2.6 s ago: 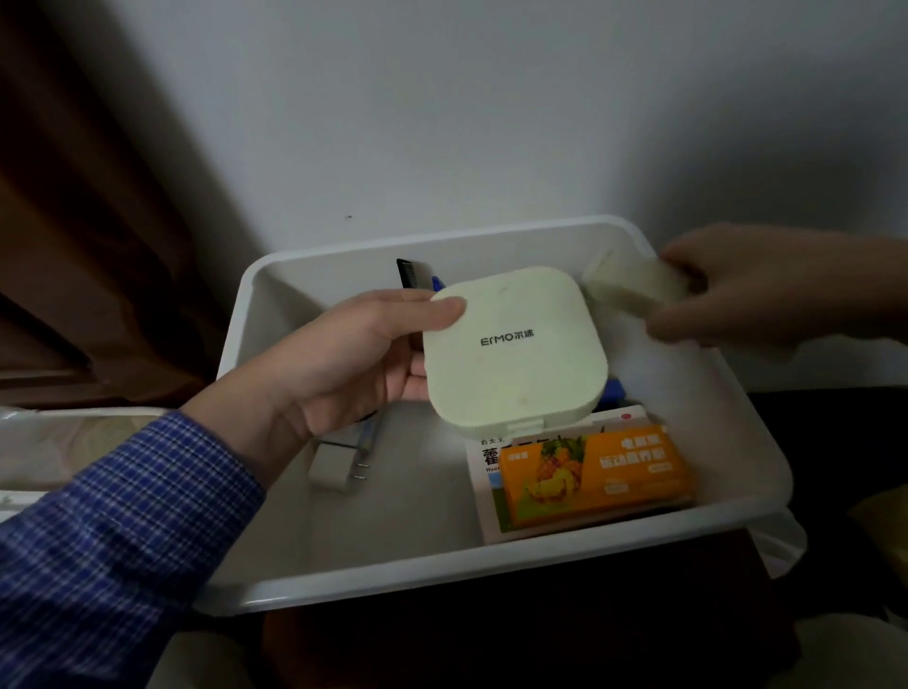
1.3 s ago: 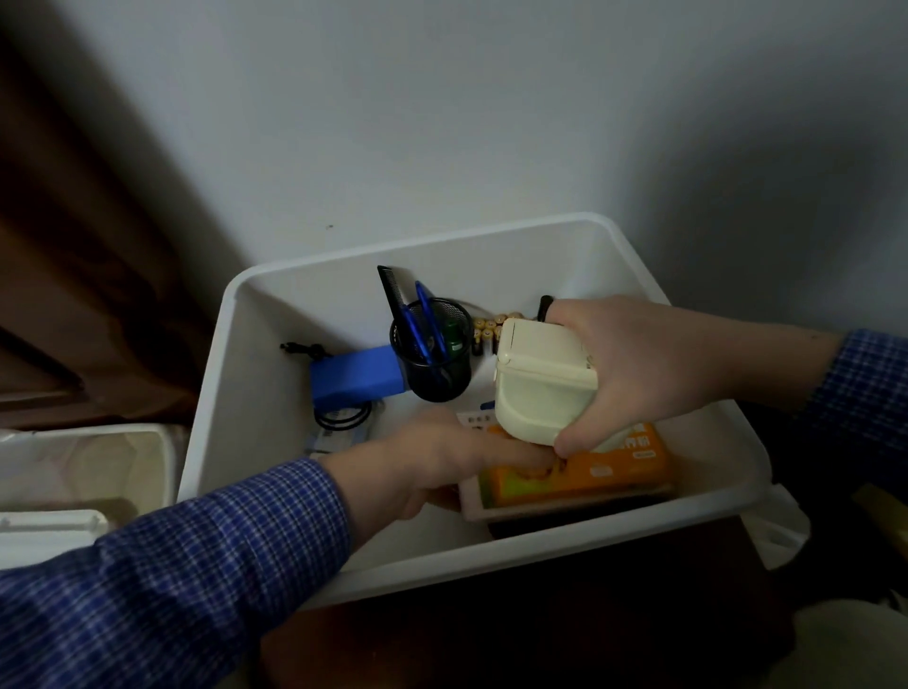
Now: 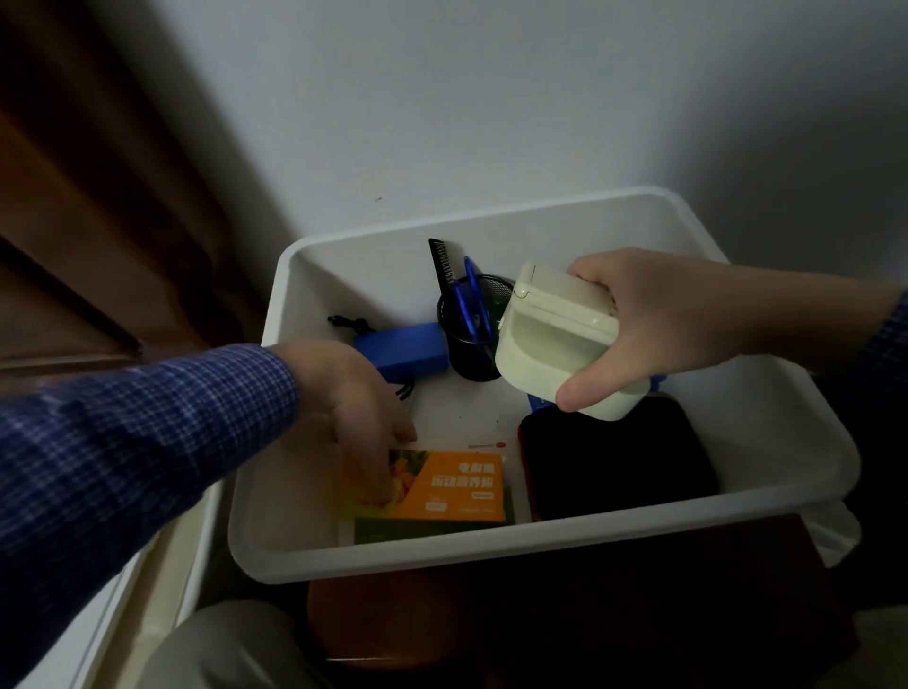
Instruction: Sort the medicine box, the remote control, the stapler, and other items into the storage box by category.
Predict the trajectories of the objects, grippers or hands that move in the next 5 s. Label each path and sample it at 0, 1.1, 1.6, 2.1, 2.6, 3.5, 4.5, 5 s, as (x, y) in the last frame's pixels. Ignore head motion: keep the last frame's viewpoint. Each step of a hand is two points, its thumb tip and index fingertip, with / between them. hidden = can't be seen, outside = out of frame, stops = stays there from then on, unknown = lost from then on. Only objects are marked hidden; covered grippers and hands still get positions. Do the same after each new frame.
pale green square ERMO case: (562, 367) (568, 367) (563, 365) (556, 361) (568, 358) (580, 421) (623, 458) (623, 458)
cream remote control: (566, 301) (564, 310) (567, 308) (562, 301) (574, 296) (588, 374) (614, 344) (596, 337)
orange drink powder box: (428, 490) (444, 503) stops
white medicine box: (475, 449) (434, 457) stops
blue stapler: (539, 402) (539, 402) (539, 402) (539, 402) (539, 402) (539, 402) (600, 371) (580, 368)
left hand: (397, 494)/(413, 450) (399, 489)/(417, 464) (376, 443)/(374, 453) (391, 430)/(390, 445) (422, 426)/(409, 425) (448, 487)/(436, 481) (586, 369)/(579, 356) (554, 369)/(552, 359)
right hand: (552, 407)/(565, 330) (559, 407)/(569, 330) (555, 406)/(568, 328) (551, 402)/(569, 326) (561, 403)/(579, 323) (604, 481)/(578, 372) (620, 392)/(617, 355) (615, 366)/(603, 328)

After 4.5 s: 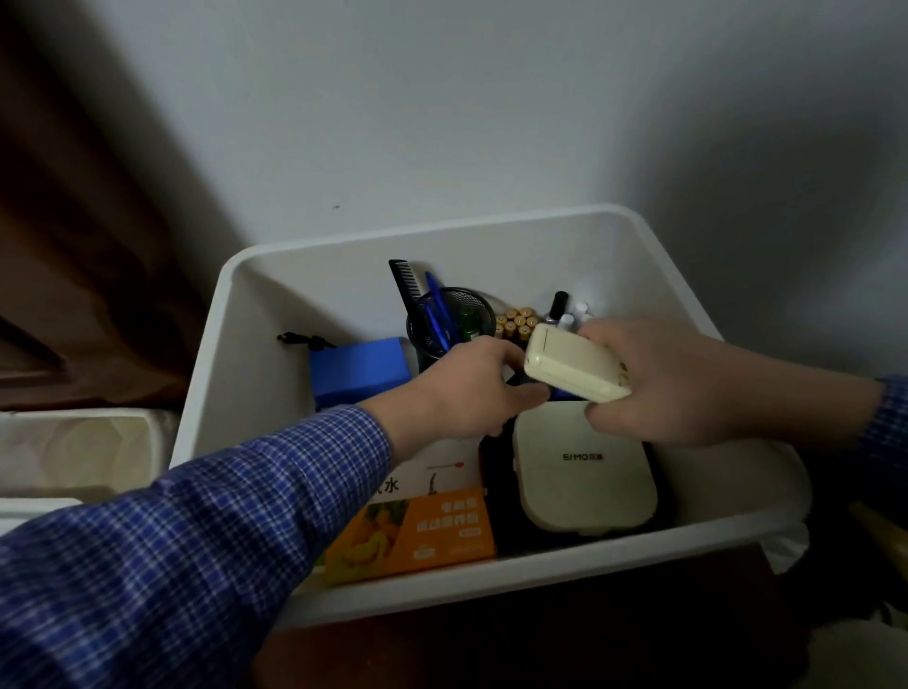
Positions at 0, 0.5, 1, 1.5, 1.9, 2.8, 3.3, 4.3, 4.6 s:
cream remote control: (576, 362) (558, 354) (443, 382) (405, 433) (496, 369) (423, 430) (399, 521) (393, 540) (393, 540)
blue stapler: (560, 393) (539, 390) (390, 462) (359, 490) (389, 482) stops
left hand: (548, 388)/(541, 374) (515, 389)/(513, 377) (378, 435)/(387, 424) (322, 469)/(300, 469) (322, 507)/(329, 500) (397, 486)/(402, 426) (371, 560)/(368, 500) (502, 463)/(489, 469) (505, 475)/(489, 473)
right hand: (581, 413)/(578, 375) (576, 386)/(564, 347) (443, 442)/(434, 387) (407, 491)/(387, 446) (502, 431)/(488, 388) (419, 489)/(394, 415) (412, 500)/(407, 482) (591, 480)/(546, 418) (592, 469)/(551, 420)

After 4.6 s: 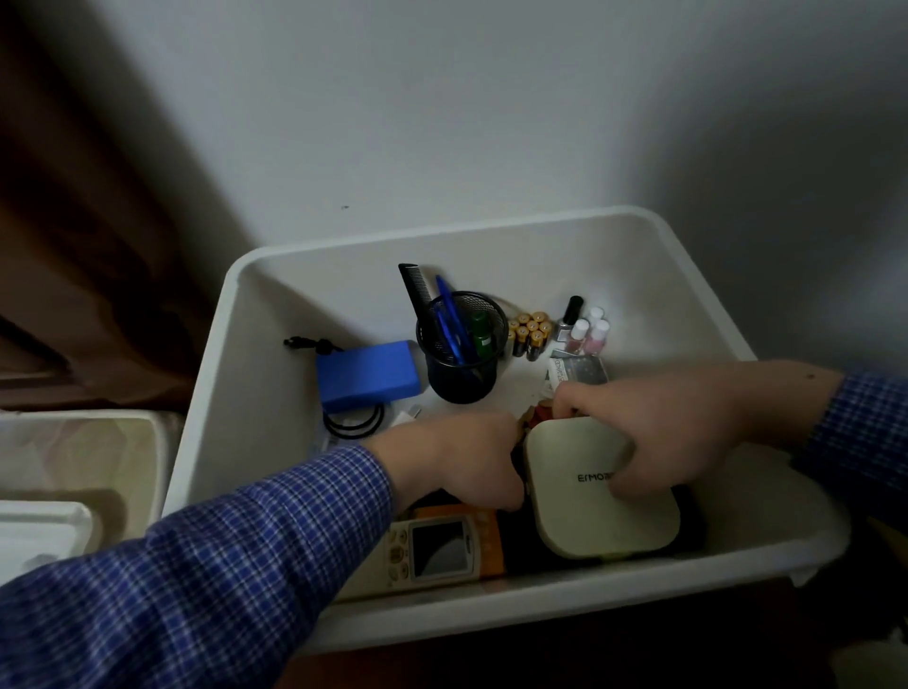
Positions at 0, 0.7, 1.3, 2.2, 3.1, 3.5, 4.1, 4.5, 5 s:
white plug charger: (406, 419) (406, 419) (406, 419) (406, 419) (406, 419) (406, 419) (402, 451) (430, 422) (473, 431)
small clear sachet: hidden hidden hidden (429, 422) (570, 515) (572, 506) stops
small clear sachet: hidden hidden hidden (496, 403) (631, 480) (635, 492) stops
left hand: (518, 489)/(501, 487) (462, 436)/(438, 447) (478, 431)/(464, 435) (434, 406)/(443, 423) (576, 481)/(554, 455) (487, 379)/(470, 390) (377, 479)/(355, 498) (329, 384)/(333, 381) (367, 430)/(356, 362)
right hand: (610, 485)/(566, 433) (579, 365)/(565, 376) (582, 367)/(588, 378) (485, 379)/(495, 397) (623, 462)/(619, 446) (580, 406)/(565, 405) (411, 439)/(395, 436) (436, 445)/(429, 410) (476, 456)/(468, 418)

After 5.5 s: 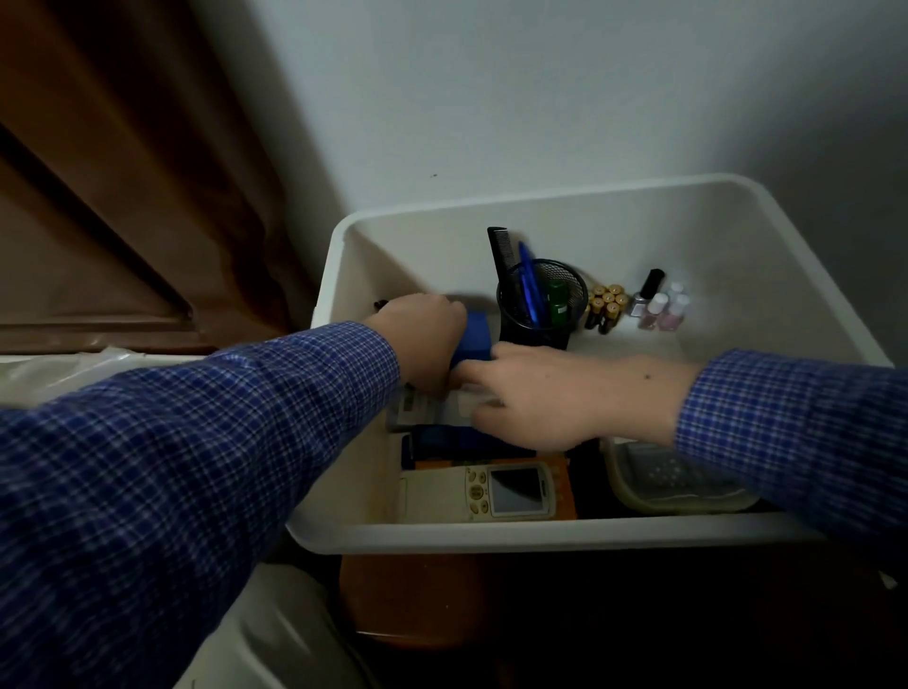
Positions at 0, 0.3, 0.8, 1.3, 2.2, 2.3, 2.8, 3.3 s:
white plug charger: (471, 403) (464, 399) hidden hidden (478, 408) (475, 400) (465, 390) (464, 451)
small clear plastic box with label: (417, 406) (417, 406) (417, 406) (417, 406) (415, 406) (415, 408) (400, 411) (387, 483)
blue battery pack with black cable: (468, 338) (459, 341) (451, 340) (450, 340) (448, 338) (448, 337) (430, 345) (430, 345)
left hand: (449, 381)/(444, 331) (433, 372)/(425, 348) (430, 356)/(428, 337) (433, 358)/(439, 325) (429, 339)/(437, 327) (427, 339)/(430, 328) (419, 318)/(417, 328) (411, 497)/(433, 372)
right hand: (462, 407)/(458, 397) (445, 404)/(473, 413) (436, 400)/(449, 408) (433, 408)/(445, 410) (424, 406)/(433, 396) (427, 395)/(434, 393) (401, 385)/(414, 393) (378, 448)/(397, 437)

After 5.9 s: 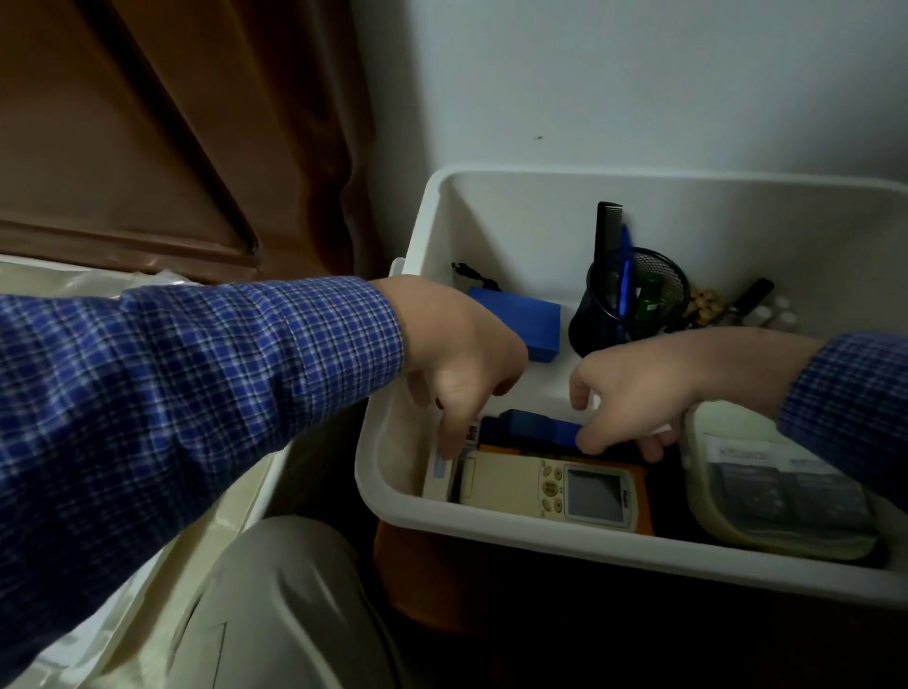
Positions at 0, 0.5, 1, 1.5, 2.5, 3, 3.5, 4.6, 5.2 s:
blue stapler: (548, 433) (547, 431) (551, 428) (569, 437) stops
white plug charger: (624, 416) (631, 412) (605, 386) (582, 344) (545, 369) (521, 387) (542, 399) stops
blue battery pack with black cable: (518, 321) (518, 321) (518, 321) (518, 321) (532, 326) (535, 325) (531, 332) (544, 360) (544, 360)
white storage box: (678, 381) (678, 381) (678, 381) (678, 381) (678, 381) (678, 381) (678, 381) (678, 381) (660, 379)
right hand: (585, 447)/(587, 422) (598, 437)/(588, 427) (589, 418)/(580, 409) (569, 350)/(535, 356) (528, 380)/(546, 374) (541, 389)/(552, 391) (594, 354)/(592, 374) (814, 376)/(770, 341) outside

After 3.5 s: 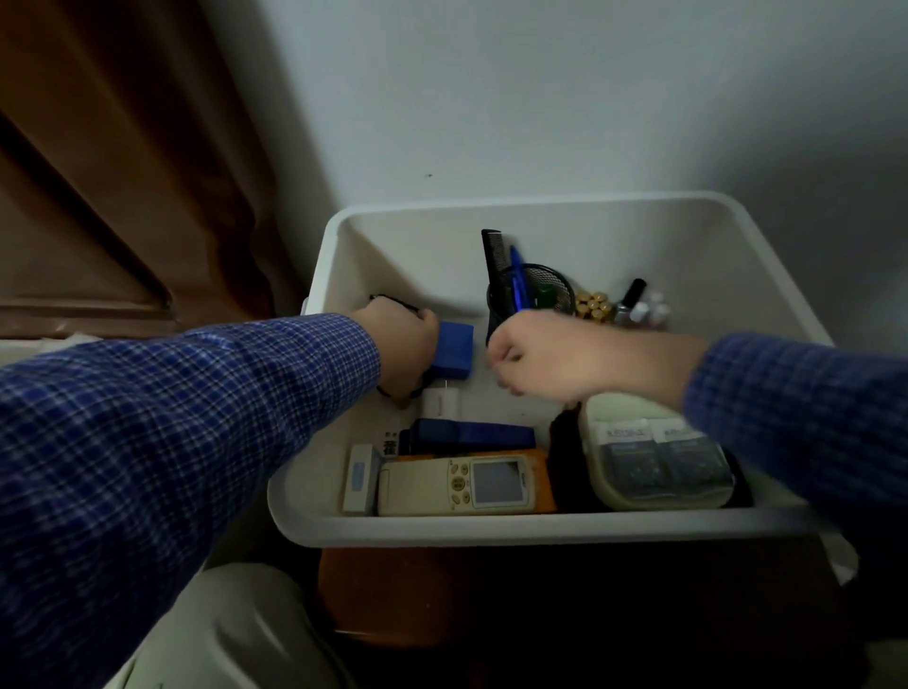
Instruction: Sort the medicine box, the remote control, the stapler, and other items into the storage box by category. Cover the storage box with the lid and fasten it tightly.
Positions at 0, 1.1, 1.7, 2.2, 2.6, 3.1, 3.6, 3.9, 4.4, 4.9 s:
blue battery pack with black cable: (448, 349) (457, 374) stops
white storage box: (556, 372) (556, 372) (550, 378) (567, 385) (583, 392) (585, 388) (562, 368) stops
white storage box lid: outside outside outside outside outside outside outside outside outside (32, 458)
left hand: (414, 395)/(427, 306) (503, 392)/(493, 364) (314, 442)/(304, 405) (325, 443)/(320, 404) (347, 465)/(345, 429) (368, 444)/(343, 422) outside outside outside outside
right hand: (499, 363)/(502, 380) (663, 359)/(633, 333) (834, 425)/(827, 327) (874, 464)/(876, 361) outside (898, 468)/outside outside outside (1, 651)/outside outside

